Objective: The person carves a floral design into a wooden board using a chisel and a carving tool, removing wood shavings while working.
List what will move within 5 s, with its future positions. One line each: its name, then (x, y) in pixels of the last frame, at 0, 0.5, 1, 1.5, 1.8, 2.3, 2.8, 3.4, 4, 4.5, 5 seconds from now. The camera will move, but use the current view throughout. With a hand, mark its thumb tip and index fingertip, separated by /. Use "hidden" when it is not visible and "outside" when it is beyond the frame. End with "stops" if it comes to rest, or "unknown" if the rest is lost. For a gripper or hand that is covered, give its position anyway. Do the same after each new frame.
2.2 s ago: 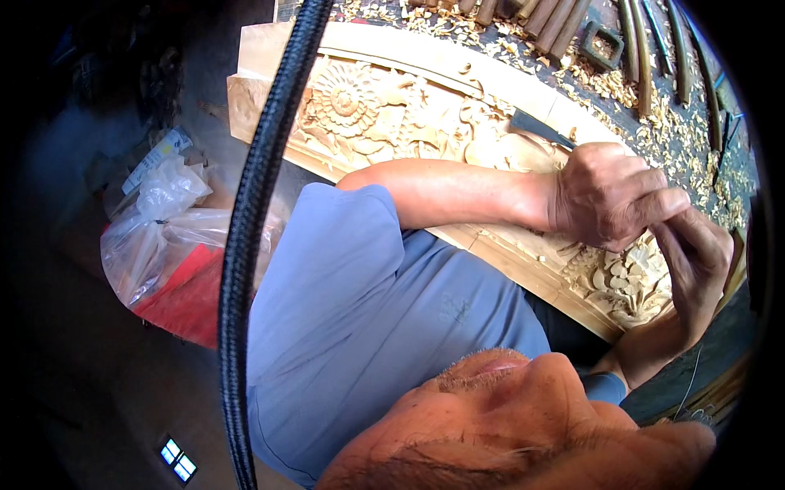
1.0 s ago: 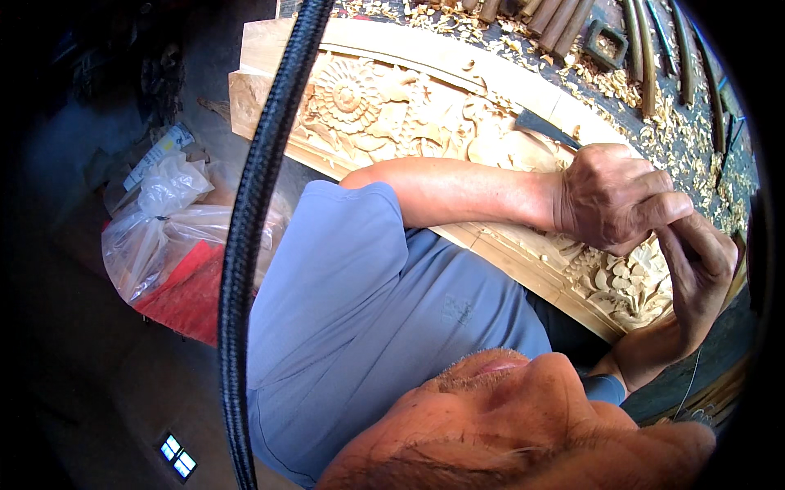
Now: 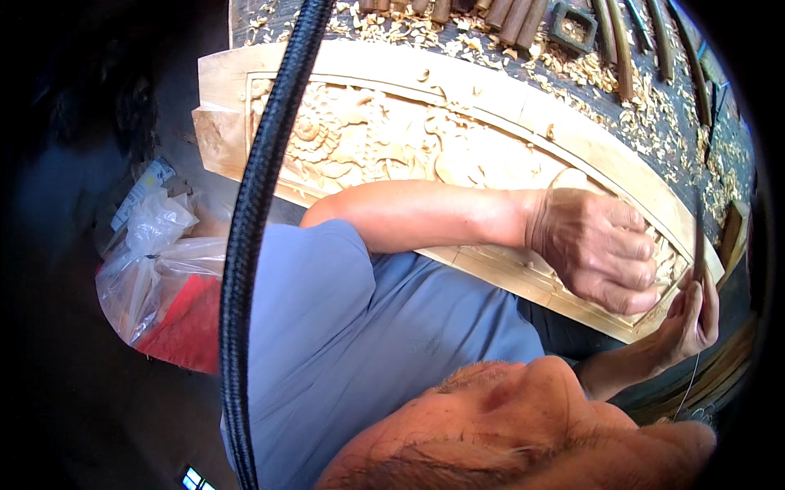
flat steel chisel with wooden handle: (700, 239) (709, 217) (687, 176) (680, 117) (679, 94) (655, 198) (623, 210) stops
left hand: (634, 286)/(646, 292) (623, 268)/(629, 266) (553, 291)/(562, 292) (521, 299)/(531, 300) (522, 303)/(534, 304) (598, 307)/(627, 322) (638, 247)/(662, 228) (645, 257)/(672, 232) (644, 260)/(673, 231) (639, 269)/(681, 242) (645, 262)/(682, 234)
right hand: (697, 285)/(704, 267) (696, 254)/(697, 232) (696, 233)/(708, 210) (705, 149)/(708, 128) (692, 99)/(709, 97) (685, 273)/(692, 245) (666, 265)/(669, 237) (674, 271)/(679, 241) (676, 272)/(679, 242) (680, 275)/(681, 245) (683, 280)/(687, 247)

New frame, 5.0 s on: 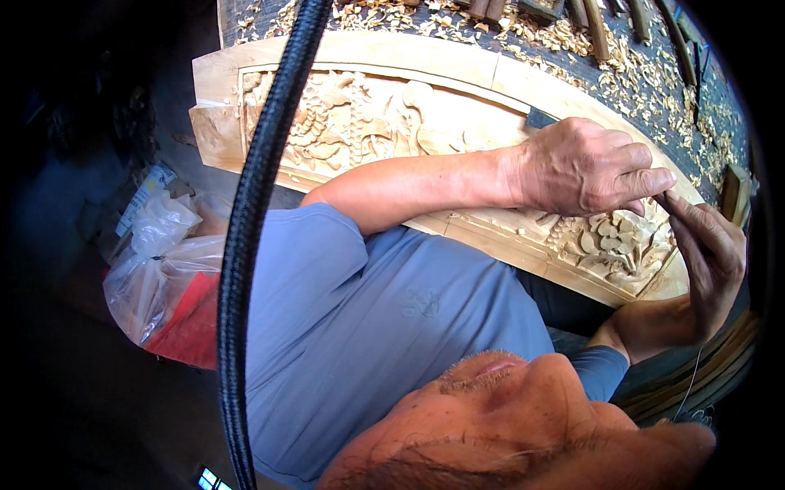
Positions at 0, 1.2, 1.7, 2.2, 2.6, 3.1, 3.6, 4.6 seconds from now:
flat steel chisel with wooden handle: (611, 162) (610, 157) (604, 155) (596, 152) (591, 149) (572, 138) (597, 154) (554, 133)
left hand: (636, 215)/(670, 181) (637, 207)/(671, 176) (639, 204)/(655, 170) (639, 201)/(631, 170) (641, 204)/(630, 167) (634, 168)/(606, 156) (638, 214)/(644, 170) (634, 216)/(644, 158)
right hand: (679, 231)/(677, 194) (681, 218)/(677, 186) (673, 211)/(669, 179) (666, 207)/(662, 173) (661, 206)/(659, 172) (642, 194)/(642, 162) (666, 213)/(662, 178) (644, 203)/(647, 180)

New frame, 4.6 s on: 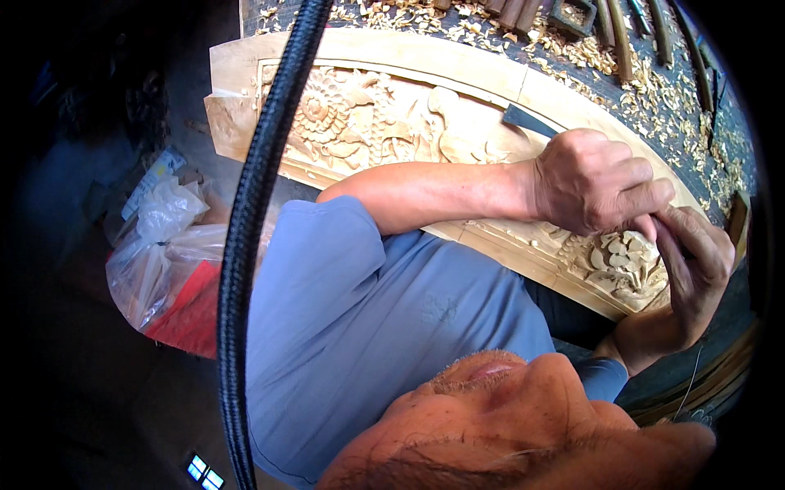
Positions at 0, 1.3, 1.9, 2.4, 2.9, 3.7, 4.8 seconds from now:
flat steel chisel with wooden handle: (577, 151) (578, 146) (559, 135) (573, 145) (566, 140) (571, 143) (558, 131)
left hand: (646, 241)/(661, 184) (641, 267)/(679, 211) (654, 241)/(659, 182) (636, 274)/(680, 214) (649, 261)/(671, 195) (639, 278)/(681, 215) (647, 267)/(672, 185)
right hand: (657, 229)/(662, 206) (667, 247)/(673, 226) (648, 226)/(657, 203) (663, 249)/(670, 227) (658, 235)/(665, 214) (665, 237)/(672, 220) (656, 219)/(662, 200)

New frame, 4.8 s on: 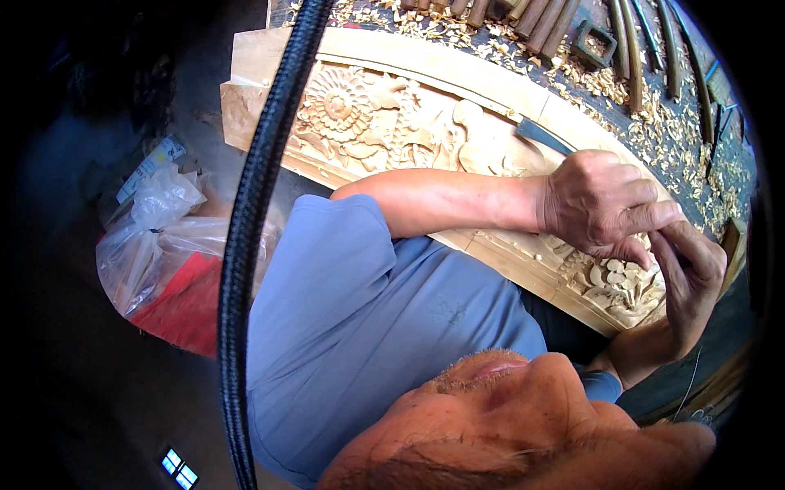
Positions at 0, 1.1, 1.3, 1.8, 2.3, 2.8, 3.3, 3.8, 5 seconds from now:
flat steel chisel with wooden handle: (569, 152) (563, 148) (567, 149) (571, 156) (573, 155) (571, 154) (565, 150) (561, 145) (706, 223)
left hand: (644, 281)/(670, 207) (655, 255)/(658, 195) (658, 253)/(656, 199) (646, 280)/(677, 213) (650, 276)/(675, 209) (646, 281)/(677, 211) (655, 260)/(664, 198) (656, 244)/(648, 194) (627, 275)/(614, 245)
right hand: (653, 237)/(660, 220) (649, 231)/(655, 211) (646, 232)/(653, 215) (658, 241)/(663, 221) (656, 241)/(663, 223) (661, 242)/(668, 222) (653, 233)/(661, 213) (639, 226)/(649, 208) (691, 256)/(699, 238)

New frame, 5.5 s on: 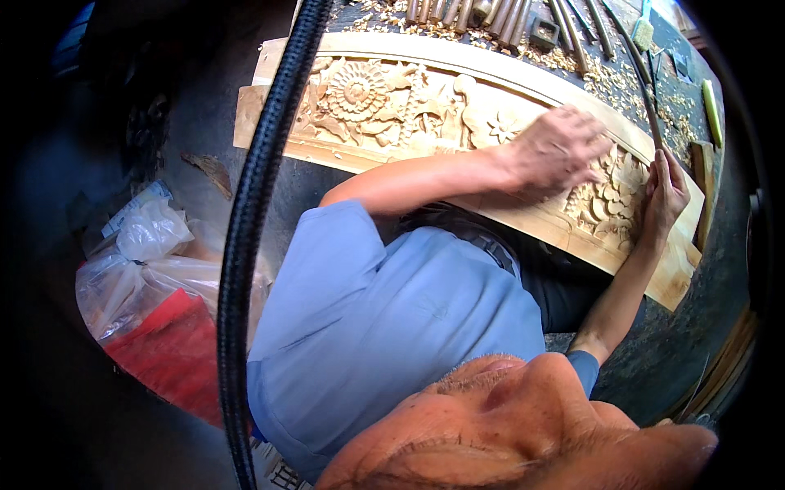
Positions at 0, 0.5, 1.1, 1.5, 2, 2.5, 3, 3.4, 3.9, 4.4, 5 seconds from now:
flat steel chisel with wooden handle: (649, 108) (644, 115) (608, 70) (620, 83) (580, 144) (581, 151) (576, 146) (577, 147) (582, 151) (583, 153) (577, 145)
left hand: (599, 178)/(604, 144) (440, 86)/(426, 71) (460, 113)/(448, 81) (502, 152)/(503, 126) (599, 190)/(610, 162) (588, 177)/(602, 175) (589, 171)/(593, 165) (592, 182)/(595, 171) (589, 176)/(607, 171) (589, 177)/(609, 171) (590, 172)/(598, 163)
right hand: (659, 154)/(660, 144) (654, 153)/(655, 142) (636, 100)/(636, 88) (647, 127)/(651, 111) (610, 205)/(618, 188) (608, 207)/(616, 187) (605, 203)/(613, 183) (605, 202)/(612, 184) (611, 205)/(618, 188) (615, 210)/(619, 191) (612, 197)/(618, 179)

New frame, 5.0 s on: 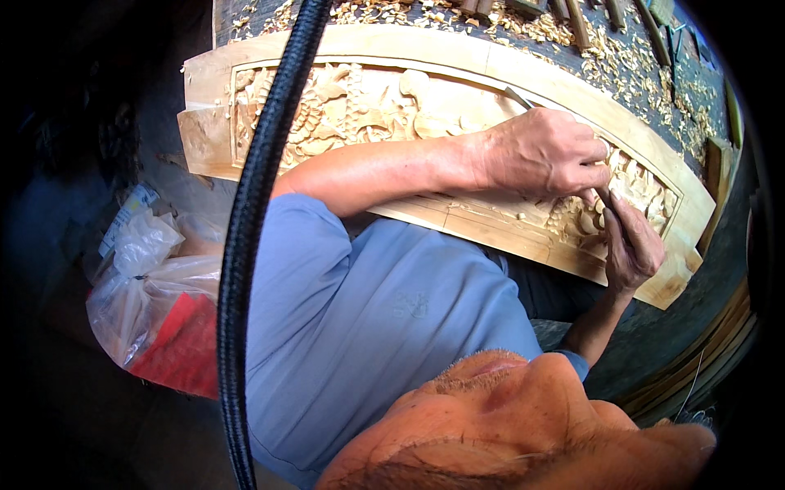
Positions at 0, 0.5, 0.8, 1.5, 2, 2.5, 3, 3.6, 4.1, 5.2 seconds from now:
flat steel chisel with wooden handle: (572, 145) (567, 142) (577, 151) (567, 142) (574, 177) (595, 169) (597, 167) (584, 155) (566, 149) (546, 135)
left hand: (584, 183)/(596, 173) (585, 190)/(588, 174) (586, 192)/(604, 184) (583, 177)/(590, 169) (576, 201)/(607, 195) (580, 197)/(620, 191) (585, 191)/(625, 185) (583, 179)/(614, 167) (588, 209)/(613, 180) (580, 181)/(570, 167)
right hand: (610, 207)/(618, 190) (600, 204)/(610, 188) (609, 215)/(619, 198) (601, 203)/(610, 184) (604, 224)/(614, 204) (623, 228)/(634, 213) (627, 229)/(638, 215) (620, 212)/(629, 196) (605, 206)/(614, 188) (582, 199)/(594, 182)

